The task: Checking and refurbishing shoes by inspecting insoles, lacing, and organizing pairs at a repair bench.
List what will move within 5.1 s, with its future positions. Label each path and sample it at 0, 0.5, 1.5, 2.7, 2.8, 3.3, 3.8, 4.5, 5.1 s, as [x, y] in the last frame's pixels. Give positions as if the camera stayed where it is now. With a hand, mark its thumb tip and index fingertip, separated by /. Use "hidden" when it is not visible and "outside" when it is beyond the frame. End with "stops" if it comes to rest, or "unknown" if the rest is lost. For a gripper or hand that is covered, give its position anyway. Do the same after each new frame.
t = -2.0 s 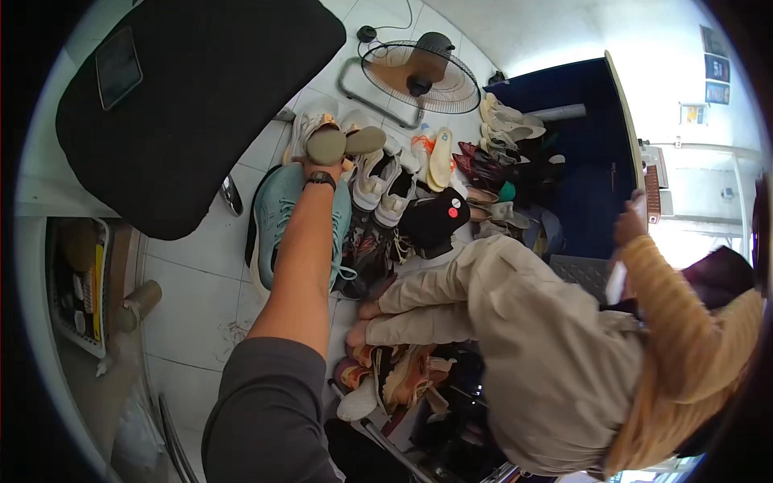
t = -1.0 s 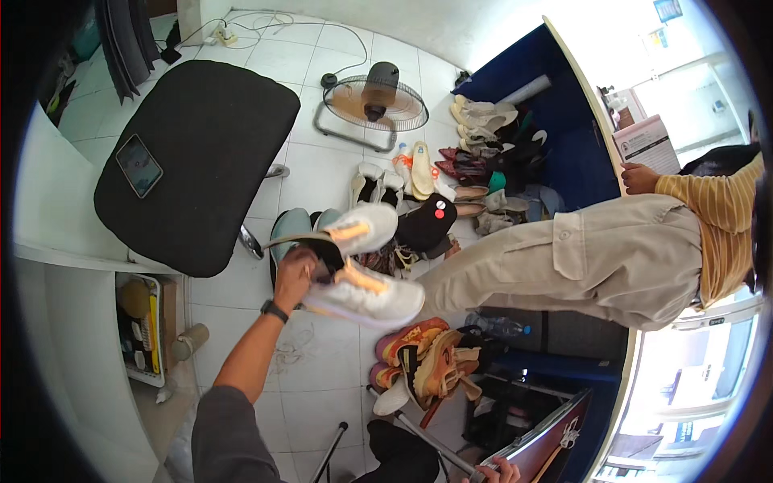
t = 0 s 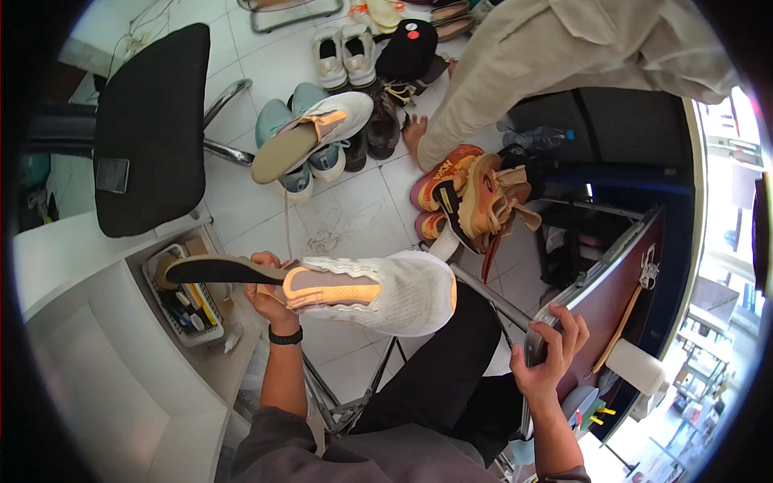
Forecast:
white sneaker with orange tongue: [368, 293] [343, 298] [353, 242] [361, 221] stops
white sneaker with orange tongue: [326, 124] [326, 124] [326, 124] [304, 159] [308, 215] [329, 232] stops
left hand: [259, 269]/[272, 279] [262, 279]/[268, 280] [332, 283]/[335, 281] [289, 218]/[261, 187] [297, 272]/[266, 243] [346, 272]/[317, 258] [317, 275]/[309, 256] [369, 333]/[368, 330] [369, 260]/[367, 257]
right hand: [518, 346]/[536, 330] [517, 347]/[534, 330] [521, 345]/[535, 335] [521, 343]/[534, 332] [520, 344]/[534, 332] [522, 344]/[534, 333] [527, 344]/[541, 338] [530, 351]/[541, 348] [527, 346]/[538, 344]

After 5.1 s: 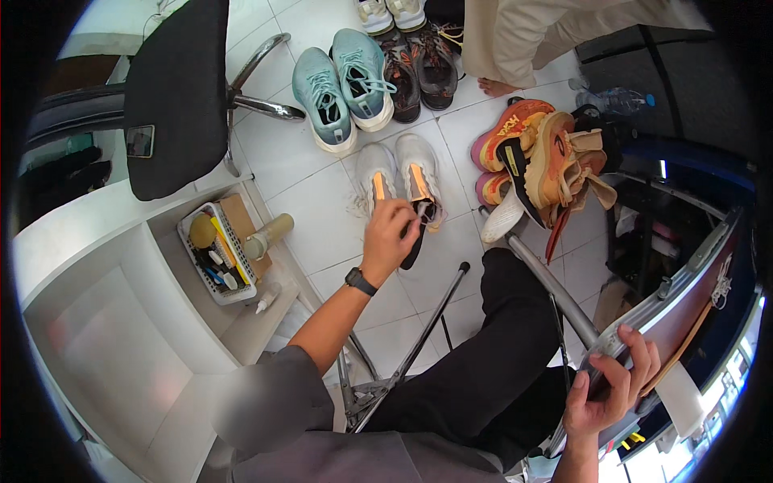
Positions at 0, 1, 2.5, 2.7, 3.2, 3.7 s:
teal running shoe (left): [324, 100] [324, 100] [324, 100] [315, 86] [302, 97] [293, 87]
teal running shoe (right): [362, 80] [362, 80] [362, 80] [360, 75] [339, 77] [344, 77]
left hand: [415, 225]/[412, 221] [419, 201]/[400, 205] [365, 157]/[363, 119] [355, 131]/[360, 97] [338, 102]/[314, 92] [350, 146]/[320, 130]

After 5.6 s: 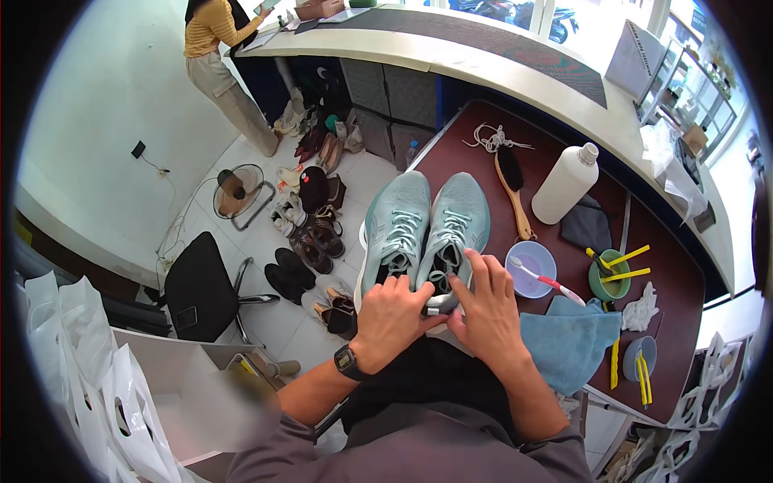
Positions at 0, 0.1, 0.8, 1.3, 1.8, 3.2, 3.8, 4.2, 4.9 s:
teal running shoe (right): [454, 239] [454, 237] [455, 236] [453, 239] [456, 228] stops
left hand: [439, 318]/[426, 293] [442, 313]/[428, 288] [443, 305]/[437, 263] [413, 286]/[414, 246] [473, 308]/[460, 266] [476, 304]/[462, 267] [383, 251]/[380, 237] [376, 250]/[380, 237] [374, 244]/[371, 234]
right hand: [464, 312]/[455, 280] [465, 305]/[457, 272] [472, 291]/[468, 265] [464, 255]/[470, 247] [472, 241]/[476, 237] [462, 244]/[459, 230] [406, 259]/[397, 252] [419, 271]/[396, 255] [404, 268]/[403, 258]

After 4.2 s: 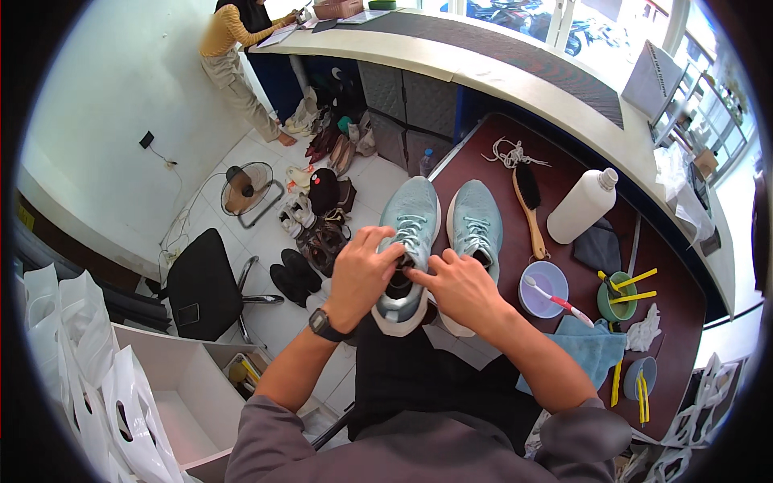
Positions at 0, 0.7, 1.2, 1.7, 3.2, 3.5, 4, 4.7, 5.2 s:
teal running shoe (left): [408, 248] [407, 246] [407, 246] [404, 245] [401, 246] [285, 285] [250, 265] [258, 245] [263, 252]
teal running shoe (right): [473, 242] [473, 242] [473, 242] [473, 242] [466, 244] [351, 277] [270, 250] [274, 236] [279, 239]
left hand: [394, 264]/[399, 252] [392, 257]/[389, 248] [401, 267]/[382, 229] [403, 270]/[383, 222] [453, 332]/[448, 292] [329, 336]/[319, 310] [279, 264]/[270, 263] [278, 247]/[269, 249] [271, 265]/[272, 244]
right hand: [436, 287]/[414, 270] [421, 284]/[422, 275] [411, 259]/[409, 249] [398, 254]/[400, 246] [457, 317]/[467, 287] [384, 314]/[404, 269] [387, 274]/[386, 245] [401, 291]/[409, 279] [401, 289]/[398, 276]

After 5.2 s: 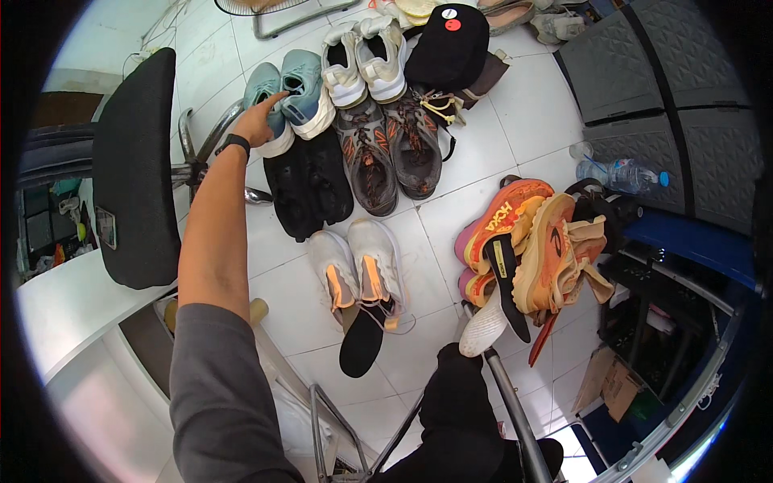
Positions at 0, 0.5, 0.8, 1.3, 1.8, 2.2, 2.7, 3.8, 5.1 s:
black shoulder bag with pins: [451, 51] [451, 51] [451, 51] [451, 51] [469, 50] [465, 57] [486, 66] [559, 89] [563, 86]
grey and orange trail shoe (left): [368, 159] [368, 159] [368, 159] [368, 159] [368, 159] [368, 159] [368, 159] [368, 159] [363, 145]
left hand: [268, 136]/[287, 93] [283, 157]/[250, 144] [299, 191]/[272, 183] [431, 144]/[409, 108] [479, 63]/[431, 40] [468, 65]/[424, 75] [483, 83]/[444, 64] [530, 110]/[518, 86] [404, 192]/[406, 164]

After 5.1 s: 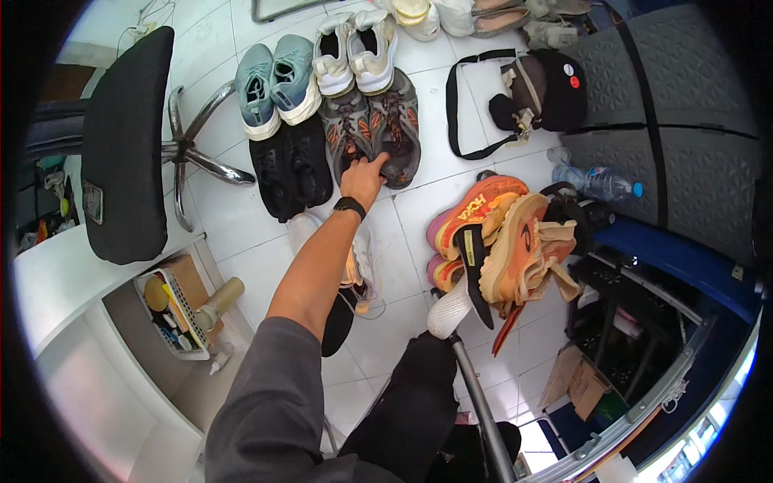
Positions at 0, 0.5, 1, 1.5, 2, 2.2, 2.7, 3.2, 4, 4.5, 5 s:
teal running shoe (left): [256, 92] [256, 92] [256, 92] [256, 92] [256, 92] [256, 92] [260, 80] [257, 80] [289, 82] stops
teal running shoe (right): [294, 80] [294, 80] [294, 80] [294, 80] [294, 80] [294, 80] [302, 81] [301, 77] [335, 73] stops
white and beige sneaker (left): [332, 56] [332, 56] [339, 47] [346, 54] [338, 54] [338, 54] [338, 54] [338, 54] [342, 61] [340, 75] [340, 75]
white and beige sneaker (right): [372, 52] [372, 52] [378, 46] [384, 43] [384, 43] [384, 43] [384, 43] [384, 43] [384, 43] [376, 55] [385, 77]
grey and orange trail shoe (left): [347, 133] [366, 144] stops
left hand: [382, 180]/[387, 154] [386, 138]/[384, 101] [374, 74]/[359, 47] [367, 72]/[359, 40] [332, 98]/[319, 54] [303, 125]/[290, 86] [296, 102]/[281, 88] [293, 98]/[273, 83] [349, 67]/[344, 52] [376, 56]/[375, 33] [367, 167]/[364, 153]

